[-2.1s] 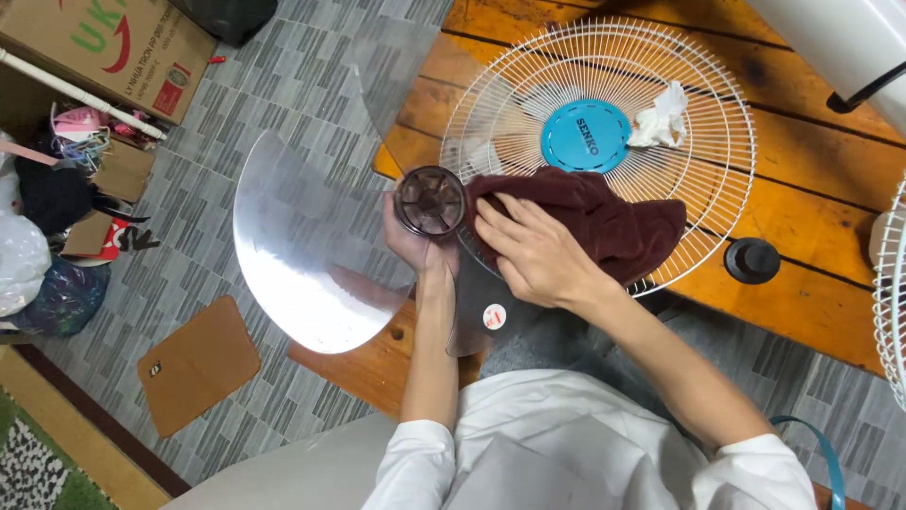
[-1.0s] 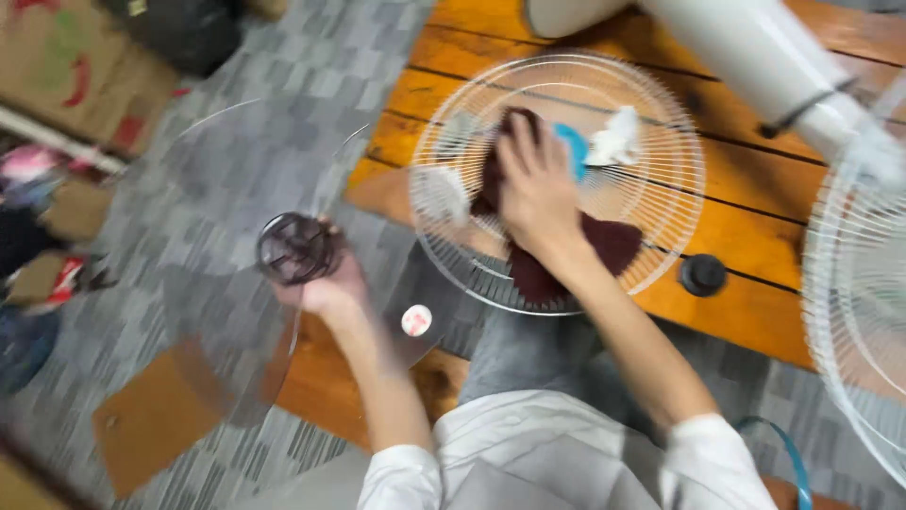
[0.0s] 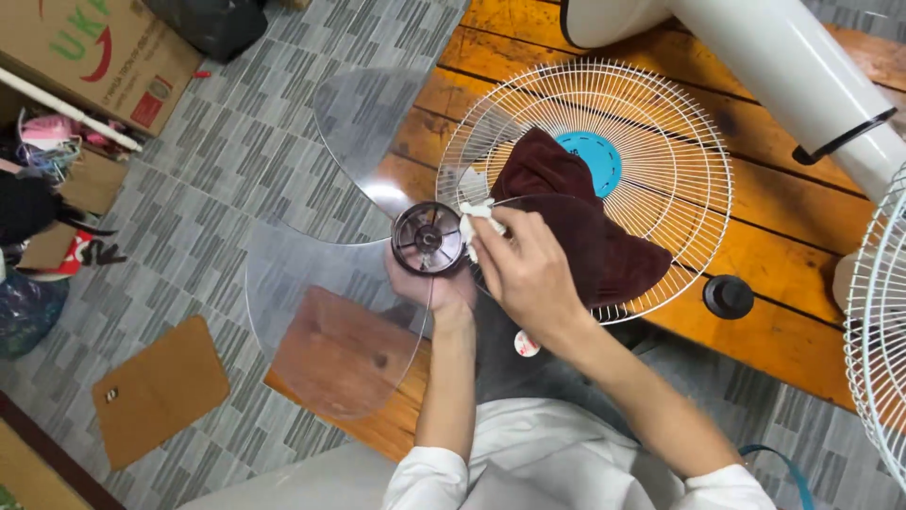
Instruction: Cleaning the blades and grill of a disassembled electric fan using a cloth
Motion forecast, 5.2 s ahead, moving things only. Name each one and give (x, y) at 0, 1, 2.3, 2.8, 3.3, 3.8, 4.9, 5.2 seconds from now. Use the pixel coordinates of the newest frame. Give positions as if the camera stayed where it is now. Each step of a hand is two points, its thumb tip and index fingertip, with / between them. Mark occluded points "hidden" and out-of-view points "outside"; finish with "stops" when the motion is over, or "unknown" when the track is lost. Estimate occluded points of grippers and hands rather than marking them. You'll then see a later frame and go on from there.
clear plastic fan blade: (429, 238) (412, 238) (434, 218) (426, 215) (420, 218) (424, 225) (391, 231) (400, 221)
crumpled white tissue: (478, 222) (544, 213) (496, 318) (486, 341) (515, 266) (490, 275) (533, 303) (523, 339)
left hand: (395, 243)/(402, 230) (378, 239)/(390, 221) (396, 205)/(417, 195) (385, 213)/(409, 201) (374, 218)/(396, 205) (391, 233)/(400, 226) (361, 237)/(379, 208) (365, 229)/(383, 205)
right hand: (479, 235)/(472, 218) (535, 228)/(536, 224) (499, 334)/(488, 326) (493, 346)/(480, 340) (515, 289)/(510, 283) (496, 284)/(489, 275) (520, 305)/(524, 311) (519, 335)/(524, 343)

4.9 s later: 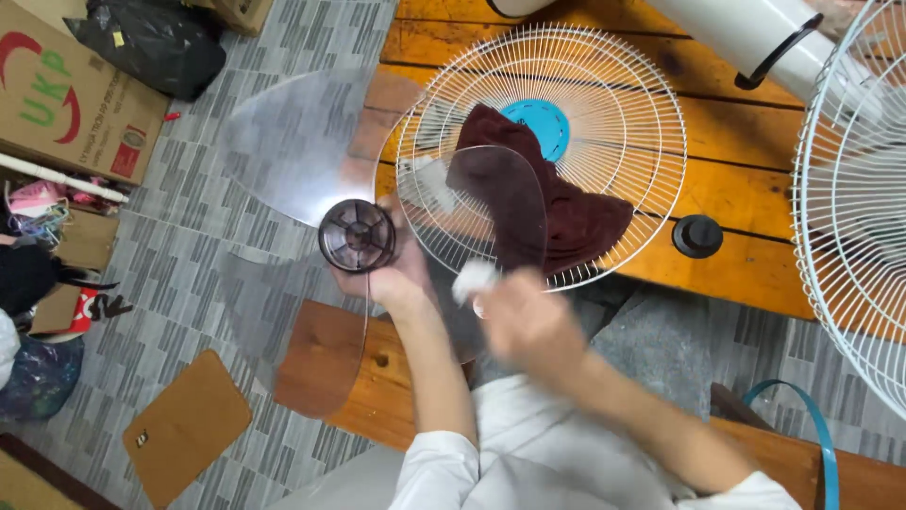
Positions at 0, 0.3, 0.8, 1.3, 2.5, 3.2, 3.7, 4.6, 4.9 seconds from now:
clear plastic fan blade: (357, 235) (365, 225) (363, 215) (382, 214) (416, 212) (409, 214) (412, 210) stops
crumpled white tissue: (476, 280) (474, 315) (475, 314) (481, 245) (465, 249) (474, 345) (472, 263) (489, 274) (476, 309)
left hand: (327, 246)/(341, 215) (331, 238)/(347, 212) (332, 229)/(347, 207) (343, 222)/(366, 206) (380, 208)/(392, 202) (371, 216)/(383, 205) (378, 213)/(385, 202) (384, 204)/(392, 191) (381, 211)/(393, 201)
right hand: (482, 285)/(488, 291) (487, 315)/(493, 322) (488, 327)/(482, 325) (496, 249)/(497, 250) (483, 268)/(478, 263) (492, 344)/(481, 343) (484, 286)/(473, 276) (495, 300)/(490, 291) (475, 317)/(476, 312)

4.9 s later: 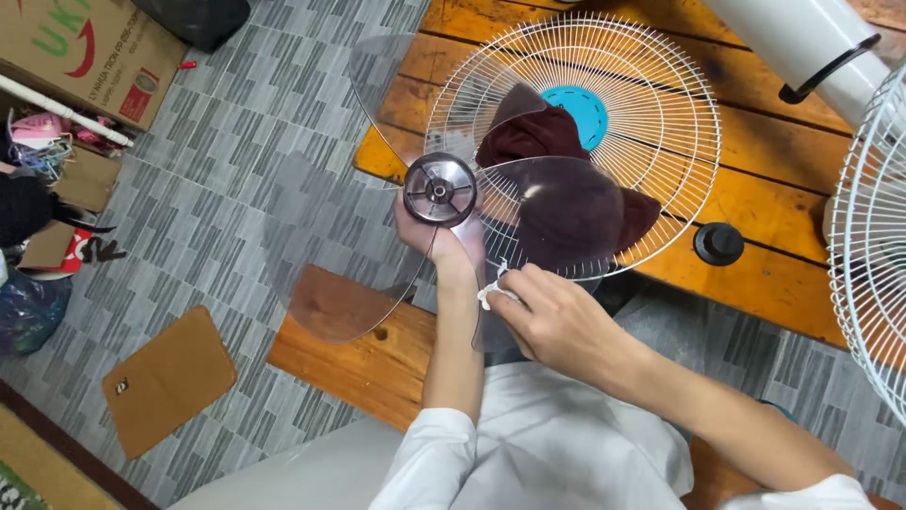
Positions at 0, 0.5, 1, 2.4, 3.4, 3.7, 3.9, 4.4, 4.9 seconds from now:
clear plastic fan blade: (440, 190) (427, 192) (465, 181) (477, 164) (452, 180) (457, 183) (464, 180) (456, 178) (446, 187)
crumpled white tissue: (495, 292) (642, 294) (541, 271) (532, 291) (627, 214) (538, 296) (615, 204) (657, 177) (639, 324)
left hand: (405, 186)/(419, 178) (388, 197)/(409, 170) (415, 171)/(443, 157) (439, 176)/(448, 149) (402, 172)/(433, 157) (416, 175)/(443, 151) (418, 169)/(436, 167) (414, 174)/(438, 156) (404, 194)/(420, 167)
right hand: (495, 299)/(494, 295) (646, 297)/(648, 281) (550, 266)/(537, 261) (538, 310)/(536, 301) (621, 225)/(625, 222) (551, 298)/(555, 290) (600, 227)/(605, 224) (644, 202)/(650, 201) (648, 324)/(629, 321)

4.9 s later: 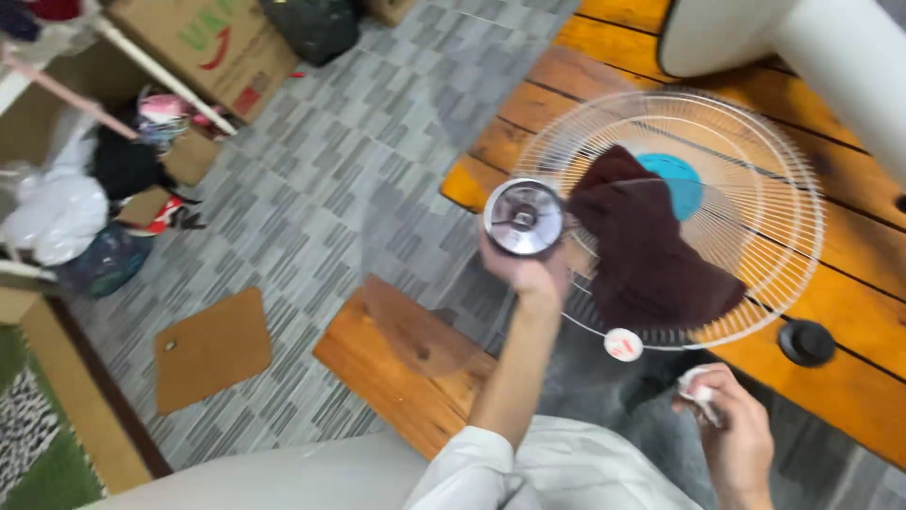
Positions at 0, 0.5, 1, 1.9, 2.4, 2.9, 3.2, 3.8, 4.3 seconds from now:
clear plastic fan blade: (524, 218) (609, 213) (620, 228) (579, 219) (538, 261) (587, 239) (576, 252) (543, 324) (441, 279)
crumpled white tissue: (698, 392) (736, 329) (765, 306) (795, 318) (774, 323) (734, 302) (711, 291) (678, 274) (792, 274)
left hand: (482, 218)/(503, 195) (551, 213)/(582, 165) (554, 250)/(573, 208) (498, 252)/(483, 235) (397, 271)/(376, 281) (379, 302)/(404, 262) (391, 272)/(407, 272) (487, 291)/(561, 271) (391, 256)/(429, 235)
right hand: (708, 395)/(687, 387) (764, 307)/(731, 307) (799, 271)/(761, 279) (805, 301)/(772, 296) (766, 344)/(748, 327) (772, 314)/(766, 301) (799, 278)/(765, 280) (696, 247)/(658, 254) (764, 254)/(769, 253)

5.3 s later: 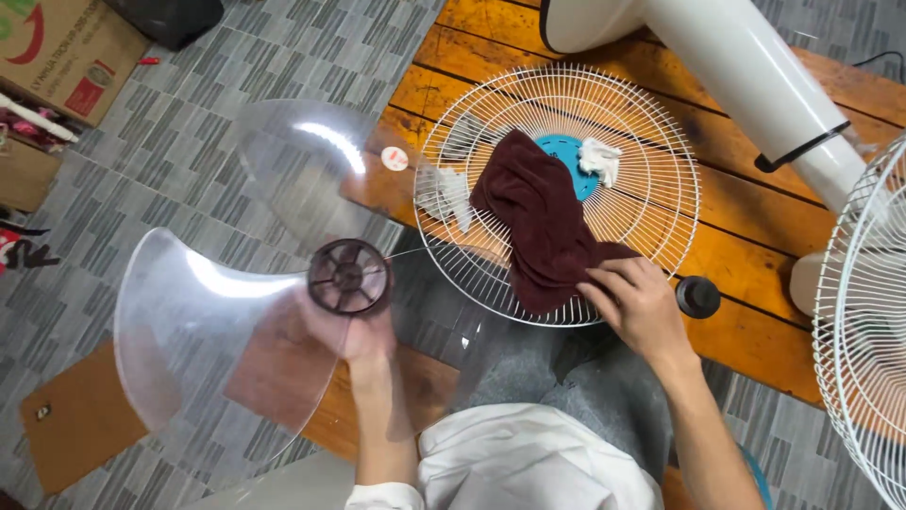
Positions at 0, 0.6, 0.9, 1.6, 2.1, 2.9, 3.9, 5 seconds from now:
clear plastic fan blade: (348, 276) (368, 271) (378, 283) (434, 269) (433, 261) (449, 247) (430, 237) (428, 241)
maroon cloth: (542, 224) (535, 225) (534, 235) (507, 222) (520, 218) (540, 230) (525, 233) (529, 246)
left hand: (299, 285)/(321, 264) (308, 260)/(341, 247) (325, 285)/(356, 242) (384, 257)/(423, 219) (382, 259)/(426, 215) (401, 228)/(438, 203) (380, 214)/(422, 189) (376, 208)/(430, 187)
right hand: (587, 284)/(590, 275) (629, 282)/(643, 278) (629, 289)/(630, 286) (456, 298)/(452, 275) (444, 317)/(433, 300) (476, 276)/(457, 256) (489, 283)/(454, 263) (490, 277)/(462, 249)

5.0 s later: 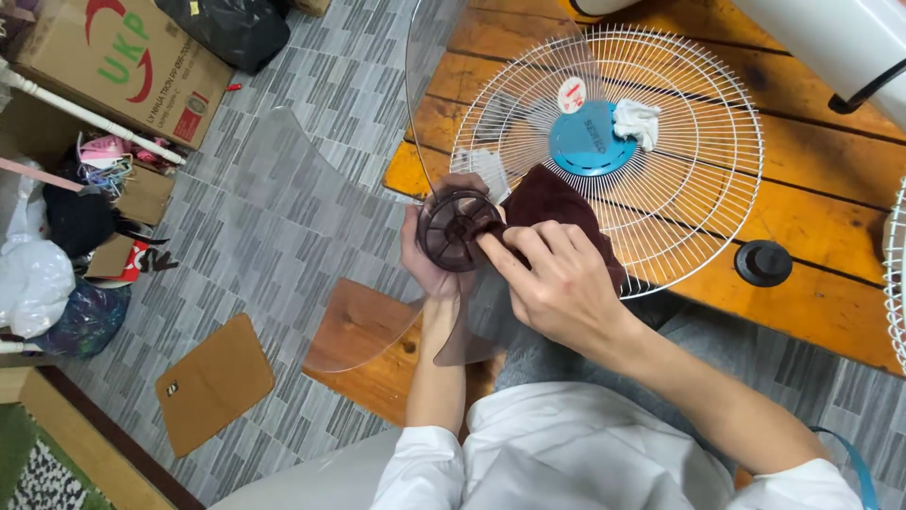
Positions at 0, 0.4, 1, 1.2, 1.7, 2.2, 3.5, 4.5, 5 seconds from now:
clear plastic fan blade: (459, 229) (468, 247) (476, 233) (462, 226) (416, 228) (459, 239) (484, 244) (503, 249) (493, 258)
maroon cloth: (552, 224) (566, 235) (578, 219) (578, 213) (572, 188) stops
crumpled white tissue: (637, 123) (637, 123) (637, 123) (637, 123) (622, 108) (639, 165) (503, 264) (530, 218) (537, 243)
left hand: (407, 203)/(455, 176) (408, 233)/(447, 189) (437, 199)/(474, 189) (417, 195)/(447, 186) (380, 221)/(409, 194) (415, 233)/(439, 211) (435, 251)/(464, 200) (471, 256)/(491, 204) (456, 279)/(488, 212)
right hand: (513, 259)/(483, 234) (501, 286)/(466, 270) (509, 241)/(480, 226) (532, 247)/(501, 243) (628, 93)/(624, 66) (664, 161)/(654, 125) (491, 280)/(483, 251) (515, 228)/(517, 207) (539, 257)/(533, 244)

